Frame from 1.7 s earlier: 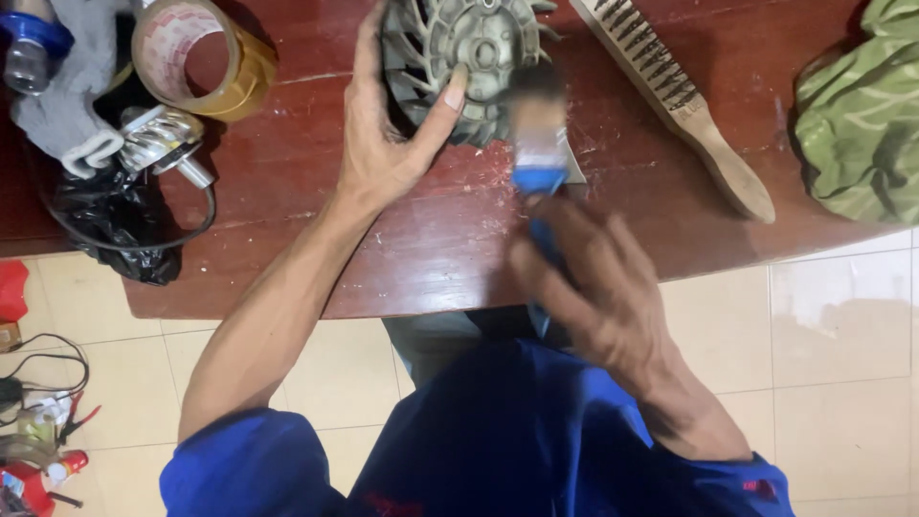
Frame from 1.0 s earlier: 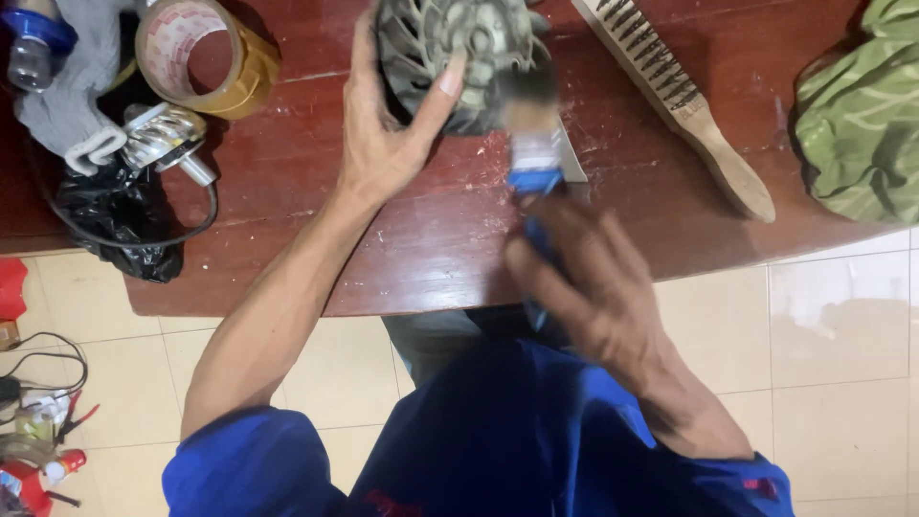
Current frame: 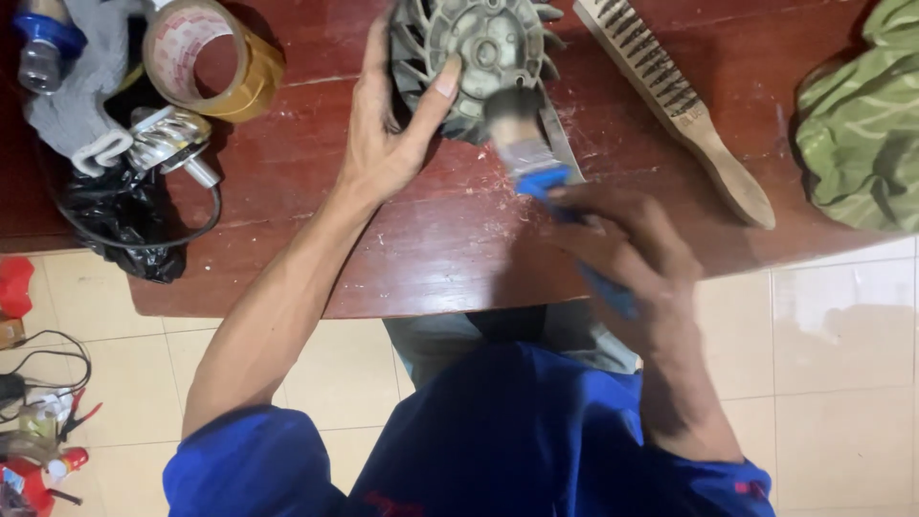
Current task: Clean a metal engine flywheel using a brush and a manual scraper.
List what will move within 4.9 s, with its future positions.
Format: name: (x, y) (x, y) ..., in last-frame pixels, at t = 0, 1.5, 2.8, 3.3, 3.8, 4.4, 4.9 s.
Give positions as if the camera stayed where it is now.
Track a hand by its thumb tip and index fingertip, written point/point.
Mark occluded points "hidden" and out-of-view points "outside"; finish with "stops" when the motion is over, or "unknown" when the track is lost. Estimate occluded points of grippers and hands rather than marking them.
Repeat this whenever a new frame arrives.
finned metal flywheel: (472, 56) (475, 60) (486, 62) (500, 57) (491, 58) stops
blue-handled paintbrush: (546, 184) (606, 158) (665, 172) (602, 171) (541, 181) (548, 198) (541, 153)
left hand: (454, 72)/outside (453, 72)/outside (451, 64)/(431, 2) (436, 59)/outside (435, 51)/outside (436, 51)/(440, 13) (437, 47)/(433, 15)
right hand: (568, 236)/(546, 231) (607, 201)/(620, 195) (695, 227)/(701, 211) (632, 235)/(641, 210) (560, 239)/(541, 233) (580, 251)/(580, 238) (554, 204)/(556, 193)

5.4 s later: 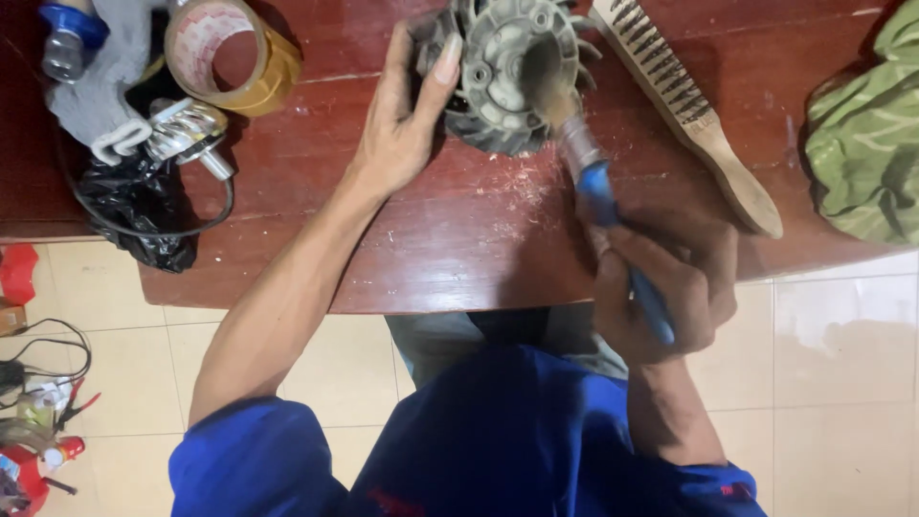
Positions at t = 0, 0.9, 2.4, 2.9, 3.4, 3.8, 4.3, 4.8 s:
finned metal flywheel: (508, 69) (511, 83) (506, 81) (506, 79) (500, 83) stops
blue-handled paintbrush: (596, 187) (658, 167) stops
wooden-handled scraper knife: (583, 205) (583, 205) (616, 204) (586, 212) (567, 218) (551, 219) (534, 223) (534, 224)
left hand: (451, 57)/(455, 23) (441, 58)/(459, 30) (427, 58)/(432, 4) (429, 59)/(429, 6) (425, 55)/(435, 6) (485, 103)/(413, 7) (490, 98)/(434, 11) (489, 101)/(433, 13)
right hand: (617, 240)/(620, 233) (662, 214)/(651, 194) (648, 215)/(649, 198) (623, 249)/(635, 237) (587, 262)/(591, 243) (557, 245)/(558, 216) (524, 264)/(526, 228) (529, 268)/(528, 235)

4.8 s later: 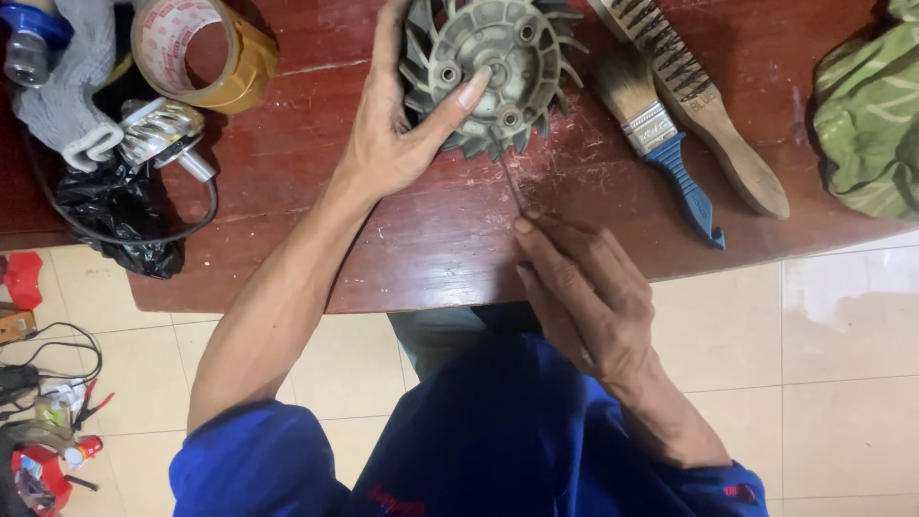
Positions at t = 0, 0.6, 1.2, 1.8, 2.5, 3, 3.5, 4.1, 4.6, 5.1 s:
left hand: (477, 85)/outside (478, 87)/outside (475, 86)/outside (484, 101)/(402, 4) (487, 103)/(404, 5) (490, 105)/(413, 8) (490, 105)/(411, 8) (487, 102)/(404, 3) (484, 93)/outside (484, 92)/outside
right hand: (522, 263)/(520, 229) (512, 260)/(511, 230) (508, 272)/(506, 240) (519, 271)/(507, 235) (508, 272)/(502, 235) (503, 269)/(499, 227) (509, 270)/(503, 231) (508, 272)/(499, 239) (512, 283)/(492, 242) (507, 277)/(489, 246)

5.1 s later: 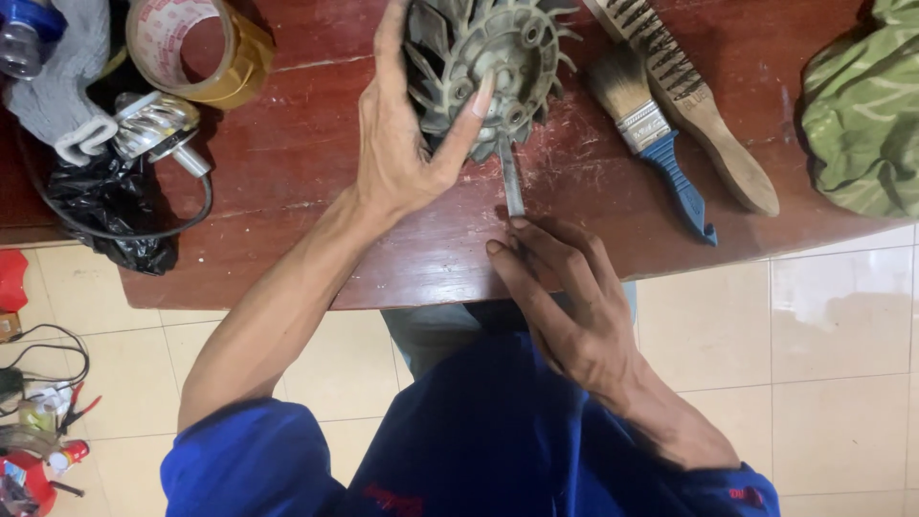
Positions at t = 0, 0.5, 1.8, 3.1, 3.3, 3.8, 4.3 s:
finned metal flywheel: (487, 72) (487, 69) (505, 73) (485, 72) (486, 72) (487, 71) (481, 64)
wooden-handled scraper knife: (518, 221) (515, 224) (521, 215) (520, 222) (526, 219) (517, 216) (551, 211)
left hand: (489, 90)/outside (488, 89)/outside (513, 114)/(429, 10) (501, 101)/outside (503, 100)/outside (503, 100)/outside (483, 67)/outside
right hand: (514, 277)/(496, 246) (509, 291)/(488, 258) (494, 261)/(489, 235) (502, 277)/(491, 270) (508, 277)/(495, 260) (503, 260)/(484, 259) (540, 245)/(535, 236)

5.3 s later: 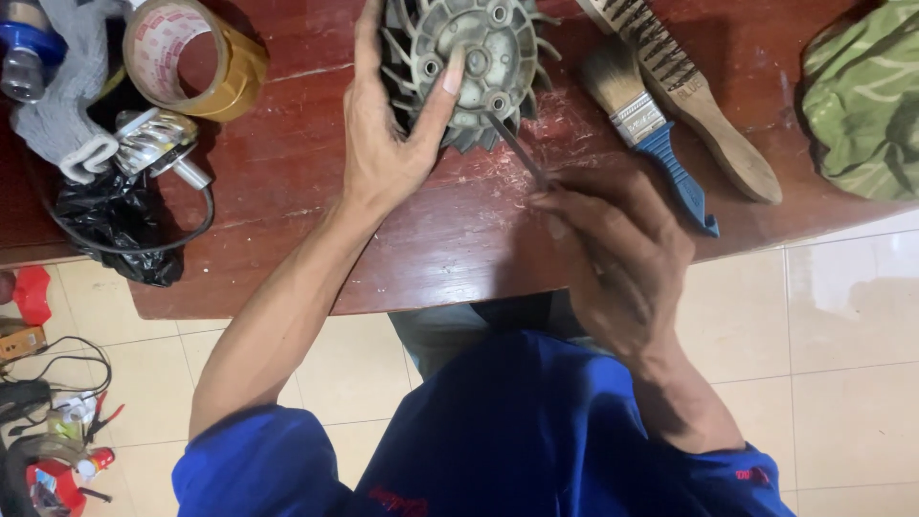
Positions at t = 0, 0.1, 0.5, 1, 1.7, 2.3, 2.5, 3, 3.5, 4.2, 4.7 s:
wooden-handled scraper knife: (547, 188) (536, 197) (550, 195) (552, 199) (552, 199) (552, 198) (554, 198) (543, 197) (535, 198) (547, 207) (541, 207)
left hand: (461, 67)/outside (460, 68)/outside (463, 73)/outside (475, 88)/(391, 11) (478, 91)/(391, 21) (474, 94)/(397, 23) (474, 93)/(396, 19) (472, 94)/(392, 16) (466, 100)/(378, 7) (474, 108)/(385, 14) (470, 121)/outside
right hand: (552, 209)/(538, 202) (544, 221)/(526, 211) (565, 212)/(545, 197) (570, 217)/(553, 202) (573, 217)/(552, 202) (575, 213)/(551, 199) (577, 214)/(556, 200) (559, 220)/(545, 204) (556, 223)/(535, 208) (565, 225)/(546, 212) (556, 234)/(540, 207)

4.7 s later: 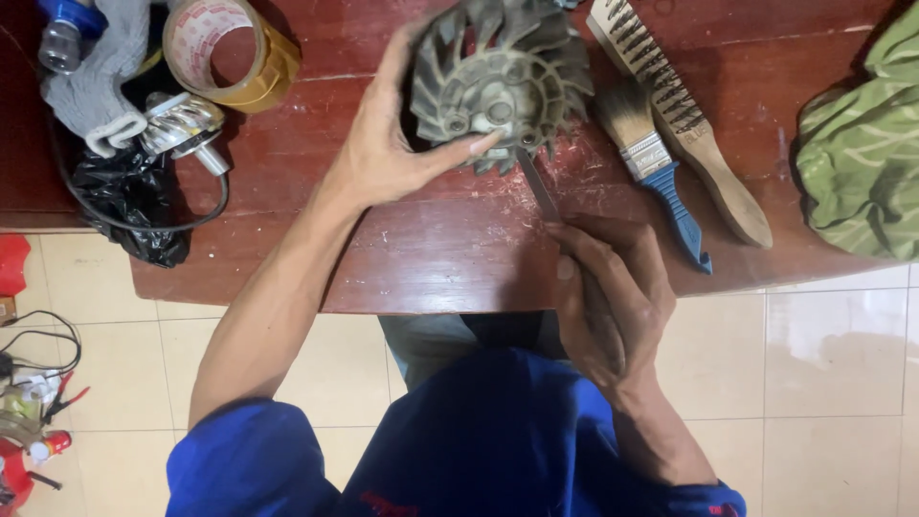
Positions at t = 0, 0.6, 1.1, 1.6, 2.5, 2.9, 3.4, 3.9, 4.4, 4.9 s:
finned metal flywheel: (500, 86) (481, 93) stops
wooden-handled scraper knife: (557, 227) (553, 227) (551, 224) (565, 231) (588, 224) (577, 224) (564, 218) (561, 218) stops
left hand: (495, 141)/(449, 20) (485, 158)/(418, 34) (489, 159)/(438, 30) (492, 163)/(439, 38) (491, 165)/(441, 41) (489, 162)/(436, 37) stops
right hand: (569, 254)/(556, 227) (562, 258)/(557, 227) (564, 252)/(555, 224) (576, 238)/(566, 215) (598, 219)/(580, 206) (583, 234)/(571, 215) (571, 243)/(565, 224) (563, 253)/(556, 231) stops

